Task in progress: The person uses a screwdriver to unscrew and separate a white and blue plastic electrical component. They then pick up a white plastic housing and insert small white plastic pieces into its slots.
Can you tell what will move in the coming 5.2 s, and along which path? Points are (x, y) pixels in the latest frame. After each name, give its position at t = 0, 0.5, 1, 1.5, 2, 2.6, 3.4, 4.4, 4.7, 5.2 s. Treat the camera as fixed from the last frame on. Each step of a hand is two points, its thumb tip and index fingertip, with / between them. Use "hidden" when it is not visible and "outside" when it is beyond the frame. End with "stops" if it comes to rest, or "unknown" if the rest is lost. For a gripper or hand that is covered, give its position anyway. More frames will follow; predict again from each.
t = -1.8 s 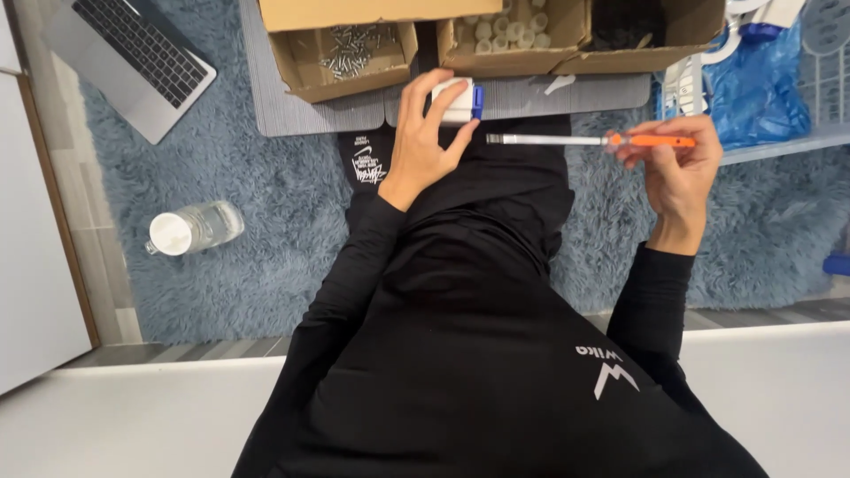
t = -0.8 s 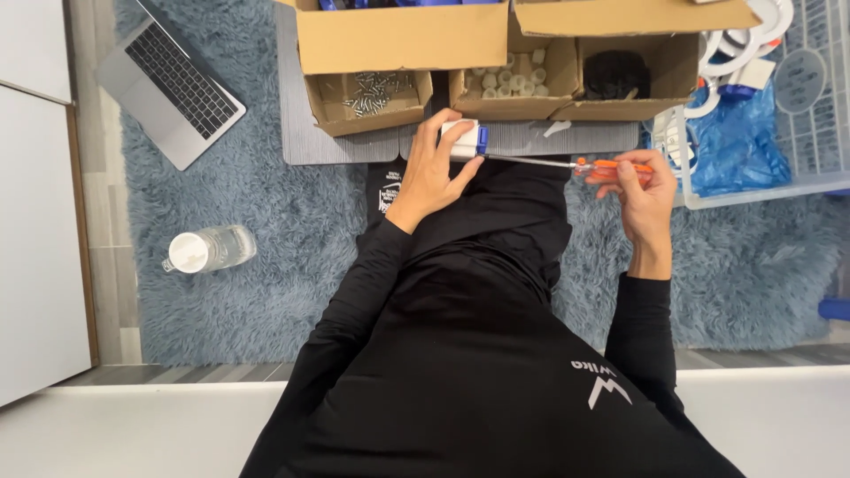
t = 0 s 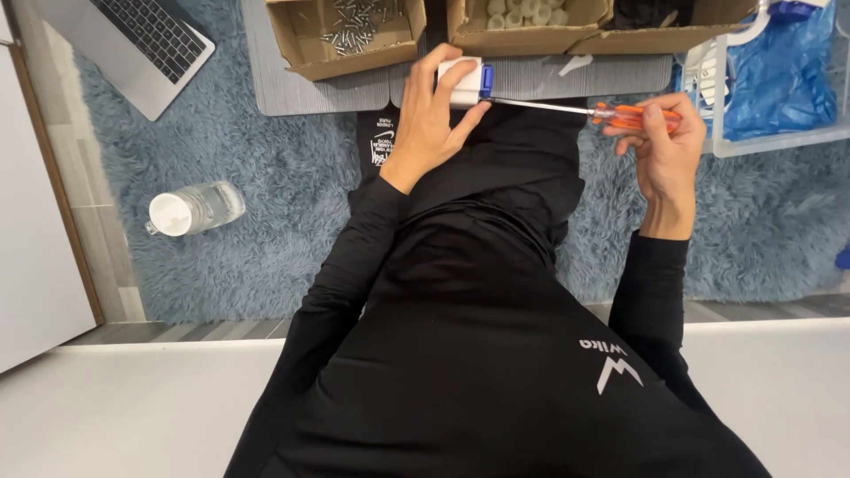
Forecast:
right hand: (648, 103)/(642, 112) (631, 117)/(642, 115) (625, 110)/(619, 117) (629, 105)/(616, 119) (631, 103)/(616, 117) (627, 107)/(621, 110) (632, 112)/(630, 94) (617, 121)/(637, 91) (632, 107)/(637, 95) (627, 114)/(633, 102)

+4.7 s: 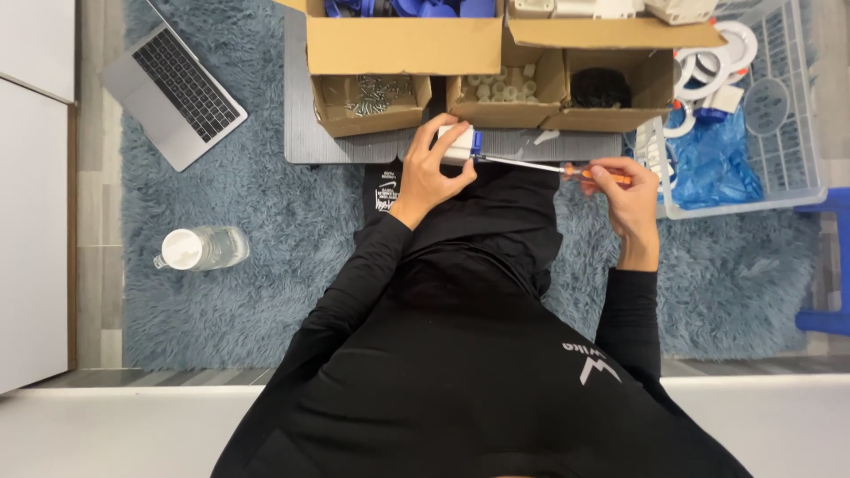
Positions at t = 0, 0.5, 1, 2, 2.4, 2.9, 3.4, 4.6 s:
orange-handled screwdriver: (558, 169) (559, 170) (558, 170) (570, 164) (568, 163) (584, 165) (579, 167) (558, 170)
left hand: (472, 159)/(468, 125) (472, 159)/(467, 125) (469, 154)/(466, 124) (439, 121)/(438, 114) (425, 115)/(420, 116) (467, 163)/(470, 127) (460, 164)/(472, 149) (480, 169)/(478, 144)
right hand: (593, 167)/(596, 159) (590, 172)/(594, 163) (589, 175)/(591, 169) (603, 180)/(614, 174) (603, 179)/(612, 168) (638, 164)/(642, 164) (632, 165)/(636, 166) (592, 177)/(602, 169)

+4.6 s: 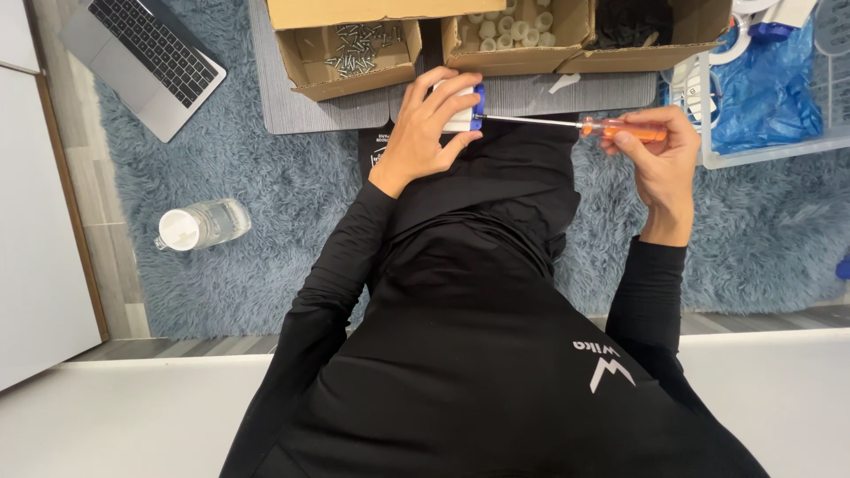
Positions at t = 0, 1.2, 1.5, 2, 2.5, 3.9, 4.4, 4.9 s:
left hand: (482, 130)/(479, 101) (485, 133)/(481, 101) (484, 134)/(481, 101) (485, 135)/(481, 103) (478, 118)/(480, 99) (472, 118)/(478, 102) (474, 117)/(477, 100) (481, 106)/(483, 104)
right hand: (616, 132)/(629, 121) (616, 129)/(621, 117) (623, 117)/(606, 120) (598, 144)/(613, 114) (606, 139)/(623, 114) (618, 122)/(611, 123) (611, 139)/(614, 122) (621, 140)/(631, 121)

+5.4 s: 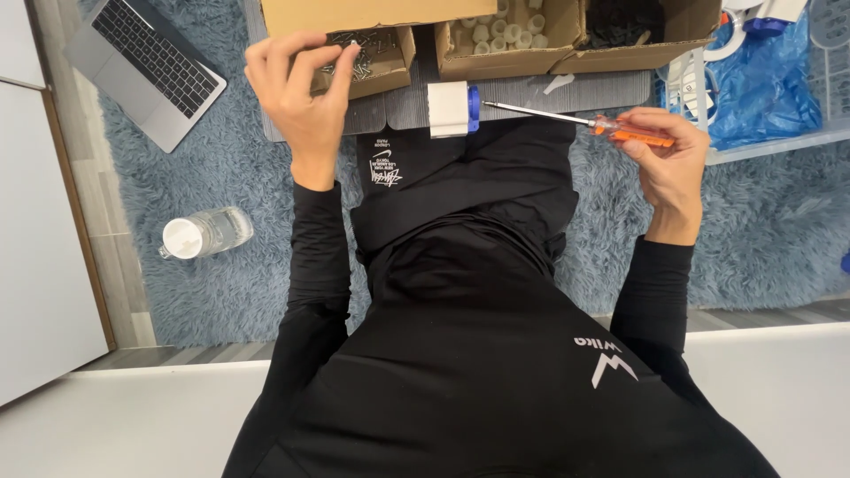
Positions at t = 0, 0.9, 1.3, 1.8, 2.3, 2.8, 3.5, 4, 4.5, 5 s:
left hand: (354, 40)/(340, 55) (471, 122)/(455, 88) (481, 124)/(459, 107) (474, 118)/(477, 101) stops
right hand: (625, 142)/(634, 119) (667, 113)/(662, 115) (656, 117)/(654, 117) (645, 117)/(641, 116) (624, 119)/(626, 116) (633, 108)/(608, 120) (615, 112)/(612, 123) (615, 113)/(606, 121) stops

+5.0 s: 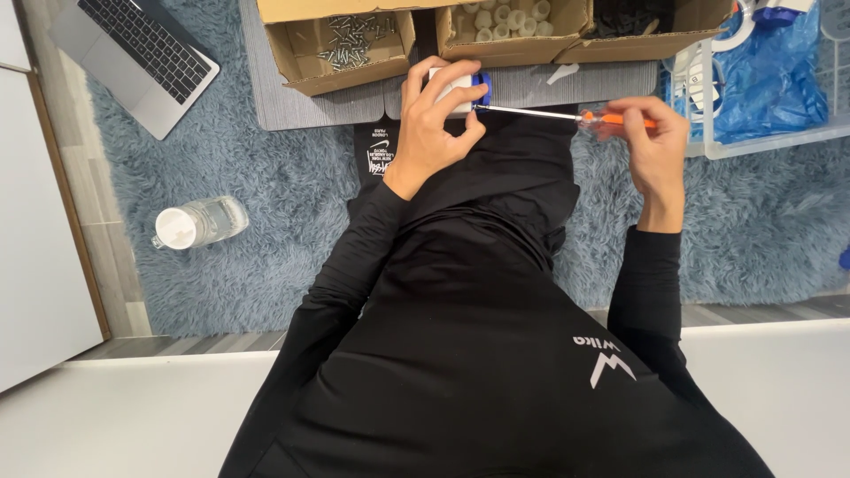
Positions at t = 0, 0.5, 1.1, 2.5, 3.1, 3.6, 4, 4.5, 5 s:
orange-handled screwdriver: (572, 117) (573, 118) (576, 117) (577, 120) (586, 118) (590, 118) (597, 115) (595, 112) (598, 109)
left hand: (470, 111)/(483, 94) (470, 110)/(483, 95) (471, 108)/(483, 93) (475, 106)/(484, 93) (479, 101)/(481, 93) (478, 101)/(484, 102) (417, 69)/(416, 64) (432, 88)/(420, 81) (473, 111)/(442, 65)
right hand: (627, 104)/(610, 108) (609, 130)/(623, 105) (611, 127)/(624, 104) (620, 114)/(614, 112) (631, 126)/(635, 116) (636, 126)/(640, 114) (646, 127)/(650, 113) (644, 131)/(647, 112) (662, 114)/(663, 106)

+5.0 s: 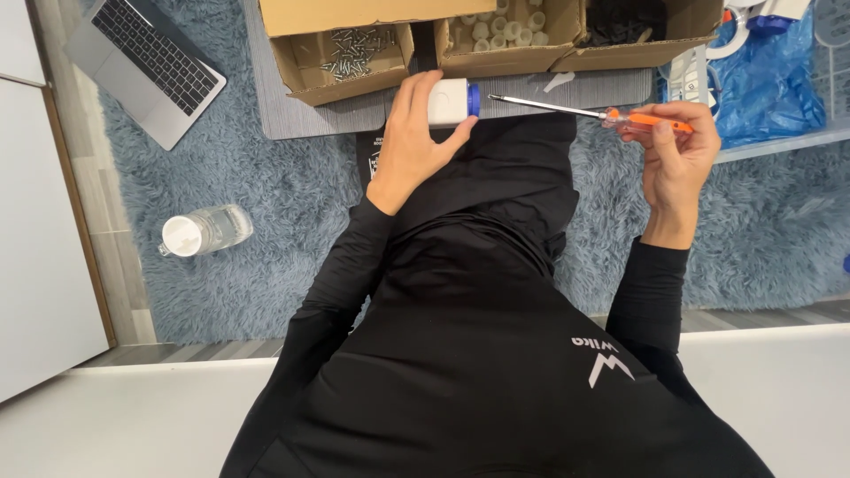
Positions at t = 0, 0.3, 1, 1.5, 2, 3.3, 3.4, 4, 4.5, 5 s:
orange-handled screwdriver: (594, 114) (592, 116) (580, 123) (574, 124) (568, 127) stops
left hand: (471, 118)/(441, 74) (472, 121)/(447, 92) (471, 119)/(472, 104) stops
right hand: (657, 119)/(658, 111) (657, 118)/(655, 112) (640, 124)/(638, 117) (632, 120)/(628, 115) (603, 140)/(616, 126) (605, 130)/(611, 121) (602, 137)/(615, 118) (603, 134)/(615, 118) (602, 122)/(607, 115) (605, 119)/(606, 115)

